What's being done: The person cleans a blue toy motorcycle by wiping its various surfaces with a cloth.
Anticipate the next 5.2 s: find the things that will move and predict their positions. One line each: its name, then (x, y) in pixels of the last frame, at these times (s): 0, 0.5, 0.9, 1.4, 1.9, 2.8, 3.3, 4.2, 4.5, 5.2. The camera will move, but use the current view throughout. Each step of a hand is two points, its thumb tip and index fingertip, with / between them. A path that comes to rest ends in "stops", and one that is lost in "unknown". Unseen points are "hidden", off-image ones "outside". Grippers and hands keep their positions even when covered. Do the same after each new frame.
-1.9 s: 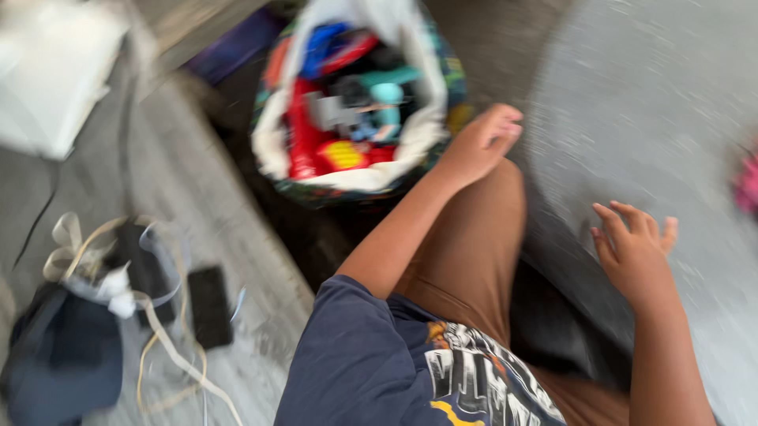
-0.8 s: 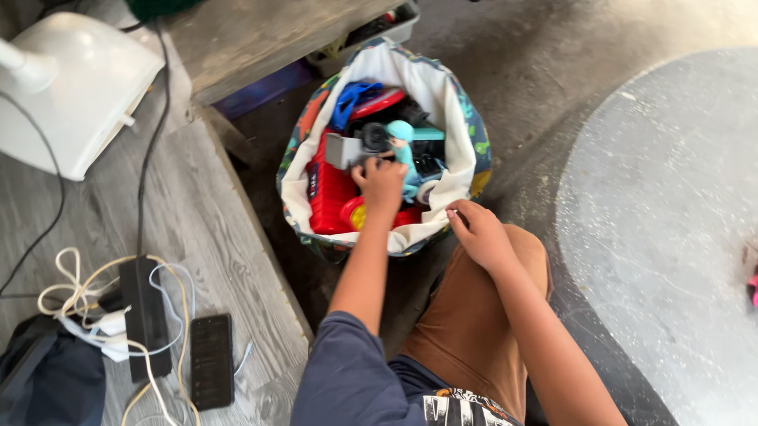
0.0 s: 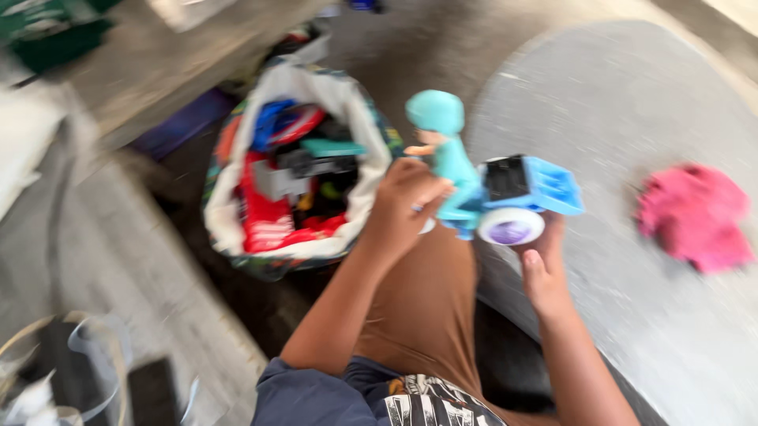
blue toy motorcycle with rider: (474, 193) (645, 238) (673, 273) outside (740, 312) (746, 316) (738, 314) (744, 313) (740, 309) (746, 259)
pink cloth: (694, 215) (694, 215) (694, 215) (694, 215) (694, 215) (694, 215) (694, 215) (694, 215) (694, 215) (679, 212)
left hand: (449, 191)/(447, 183) (573, 240)/(572, 239) (590, 289)/(593, 282) (618, 333)/(659, 301) (605, 322)/(632, 278) (613, 294)/(603, 306) (632, 316)/(615, 314) (640, 341)/(631, 310) (630, 331)/(630, 307) (597, 293)/(602, 269)
right hand: (530, 247)/(554, 195) (600, 271)/(614, 246) (631, 313)/(614, 305) (707, 353)/(697, 355) (598, 348)/(639, 337) (641, 357)/(665, 340) (657, 359)/(663, 352) (675, 360)/(654, 350) (665, 357)/(634, 342) (685, 265)/(683, 248)

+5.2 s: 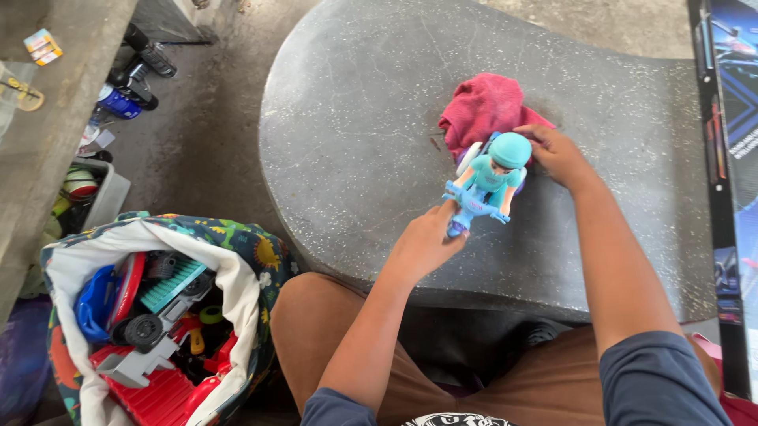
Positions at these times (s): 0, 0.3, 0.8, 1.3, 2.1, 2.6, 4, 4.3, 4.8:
blue toy motorcycle with rider: (488, 183) (485, 177) (496, 167) (491, 178) (501, 180) (500, 183) (451, 185) (454, 183) (452, 173)
pink cloth: (488, 109) (486, 108) (587, 176) (613, 240) (550, 222) (555, 219) hidden (601, 239) (578, 248)
left hand: (468, 236)/(459, 212) (454, 222)/(446, 203) (460, 211)/(449, 191) (448, 205)/(446, 192) (469, 221)/(462, 211) (468, 224)/(461, 213) (405, 198)/(410, 177) (420, 202)/(410, 192) (468, 220)/(429, 197)
right hand: (526, 145)/(515, 132) (536, 155)/(528, 141) (680, 151)/(659, 164) (731, 265)/(698, 267) (561, 205)/(573, 172) (549, 207)/(567, 176) unknown

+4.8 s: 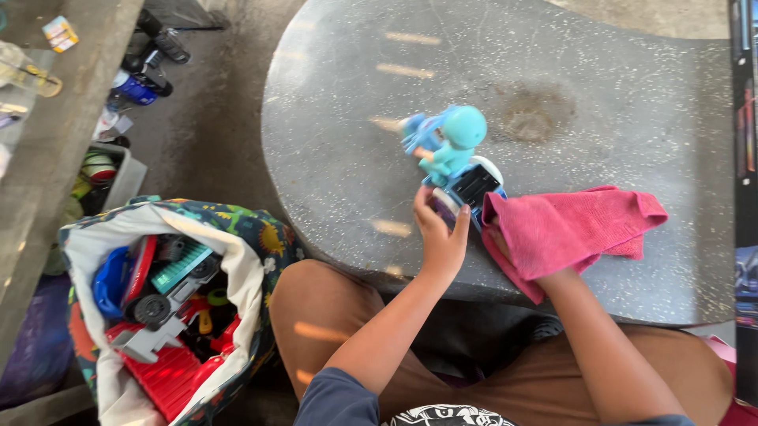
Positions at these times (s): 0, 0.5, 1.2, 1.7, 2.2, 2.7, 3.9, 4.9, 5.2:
blue toy motorcycle with rider: (452, 163) (458, 165) (484, 176) (471, 170) (472, 170) (470, 170) (466, 175) (456, 170) (448, 170)
pink cloth: (563, 231) (542, 238) (559, 220) (552, 234) (541, 231) (543, 232) (544, 222) stops
left hand: (469, 209)/(431, 187) (449, 194)/(440, 195) (478, 213)/(463, 207) (452, 198)/(454, 197) (455, 198)/(452, 196) (452, 198)/(450, 197) (446, 199)/(442, 198) (473, 211)/(468, 192) (486, 216)/(492, 188)
right hand: (493, 233)/(498, 220) (473, 252)/(472, 232) (534, 211)/(542, 195) (514, 236)/(508, 228) (491, 252)/(482, 233) (486, 250)/(480, 229) (481, 251)/(484, 238) (484, 242)/(488, 232) (487, 242)/(492, 228)

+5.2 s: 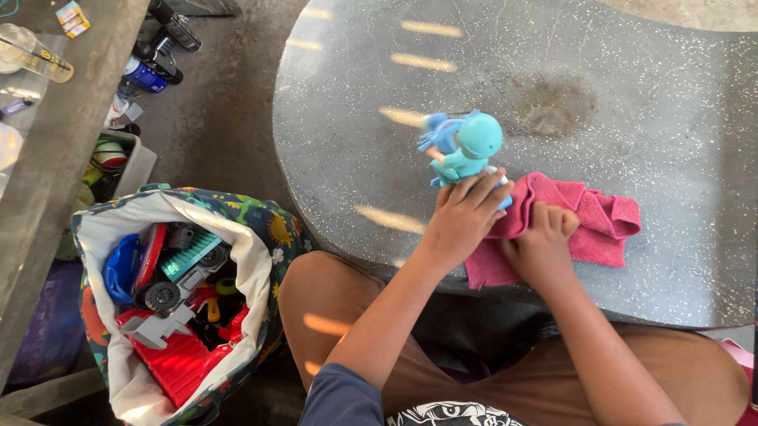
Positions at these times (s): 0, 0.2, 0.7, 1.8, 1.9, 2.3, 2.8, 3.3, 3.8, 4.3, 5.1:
blue toy motorcycle with rider: (464, 163) (458, 160) (458, 161) (470, 159) (473, 159) (469, 164) (474, 160) (478, 161) (484, 155) (482, 155) (478, 159)
pink cloth: (563, 220) (556, 218) (552, 218) (558, 211) (556, 212) (558, 213) (652, 189) (551, 209) (548, 209) (550, 214) (555, 207)
left hand: (501, 213)/(510, 184) (496, 208)/(504, 181) (496, 207)/(504, 180) (476, 228)/(474, 180) (474, 226)/(473, 180) (490, 223)/(473, 181) (499, 240)/(497, 201) (483, 244)/(484, 186) (477, 236)/(491, 194) (475, 235)/(488, 191) (481, 235)/(488, 185)
right hand: (499, 239)/(505, 225) (481, 245)/(486, 235) (479, 246)/(482, 231) (480, 229)/(478, 200) (474, 233)/(476, 203) (507, 212)/(517, 182) outside/(727, 144) (521, 236)/(523, 217) (485, 236)/(491, 224) (491, 239)/(493, 220) (567, 214)/(559, 205)

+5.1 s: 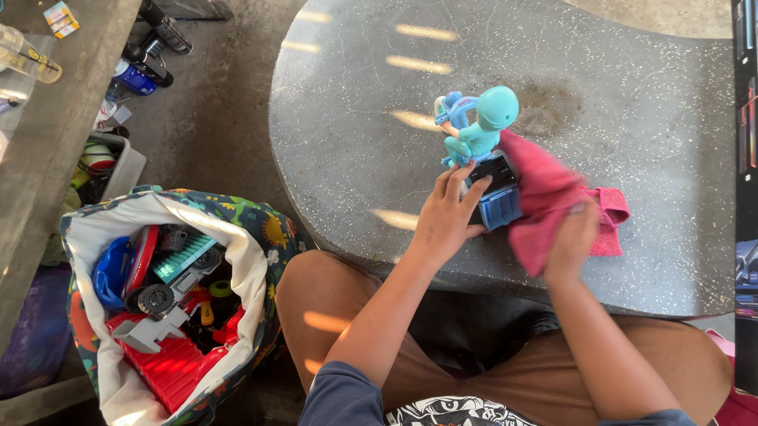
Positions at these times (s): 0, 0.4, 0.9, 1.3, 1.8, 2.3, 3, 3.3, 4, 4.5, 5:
blue toy motorcycle with rider: (480, 154) (480, 149) (482, 152) (481, 151) (492, 161) (489, 172) (494, 169) (499, 168) (507, 176) (503, 176) (498, 173)
pink cloth: (553, 204) (547, 209) (547, 210) (546, 210) (623, 207) (562, 211) (562, 212) (561, 212) (555, 216) (569, 214) (566, 214)
left hand: (481, 230)/(489, 179) (478, 207)/(489, 178) (482, 211)/(489, 183) (485, 216)/(489, 184) (508, 232)/(483, 176) (506, 238)/(490, 197) (496, 234)/(488, 191) (497, 232)/(491, 192) (502, 239)/(496, 196) stops
right hand: (565, 210)/(557, 201) (492, 232)/(502, 210) (492, 236)/(506, 224) (493, 237)/(507, 225) (710, 200)/(682, 171) (509, 226)/(513, 207) (509, 217)/(512, 204) (501, 218)/(509, 210) (560, 197)/(560, 187) (515, 215)/(523, 203) (516, 217)/(517, 205)

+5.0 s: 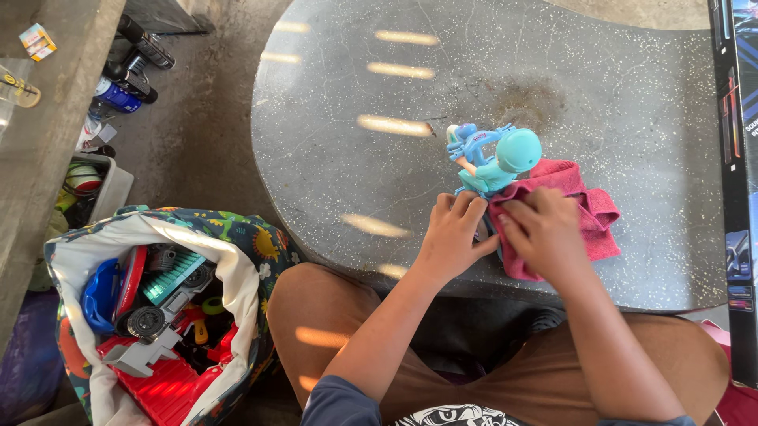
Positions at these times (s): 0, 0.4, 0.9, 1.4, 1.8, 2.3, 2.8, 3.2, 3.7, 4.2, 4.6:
blue toy motorcycle with rider: (487, 176) (492, 177) (480, 177) (480, 179) (478, 176) (479, 175) (477, 169) (477, 171) (472, 173) (459, 167) (473, 168)
left hand: (498, 238)/(486, 205) (499, 238)/(491, 206) (489, 231)/(476, 195) (492, 234)/(478, 201) (482, 237)/(475, 198) (484, 233)/(474, 194) (467, 224)/(456, 175) (472, 229)/(462, 176) (492, 239)/(472, 183) (468, 217)/(453, 183) (473, 220)/(447, 202)
right hand: (508, 219)/(508, 206) (506, 225)/(502, 214) (561, 203)/(547, 194) (526, 226)/(521, 211) (501, 233)/(494, 218) (510, 230)/(502, 217) (580, 188)/(566, 171) (519, 202)/(520, 191) (502, 217)/(506, 194) (578, 199)/(576, 183) (502, 234)/(511, 194)

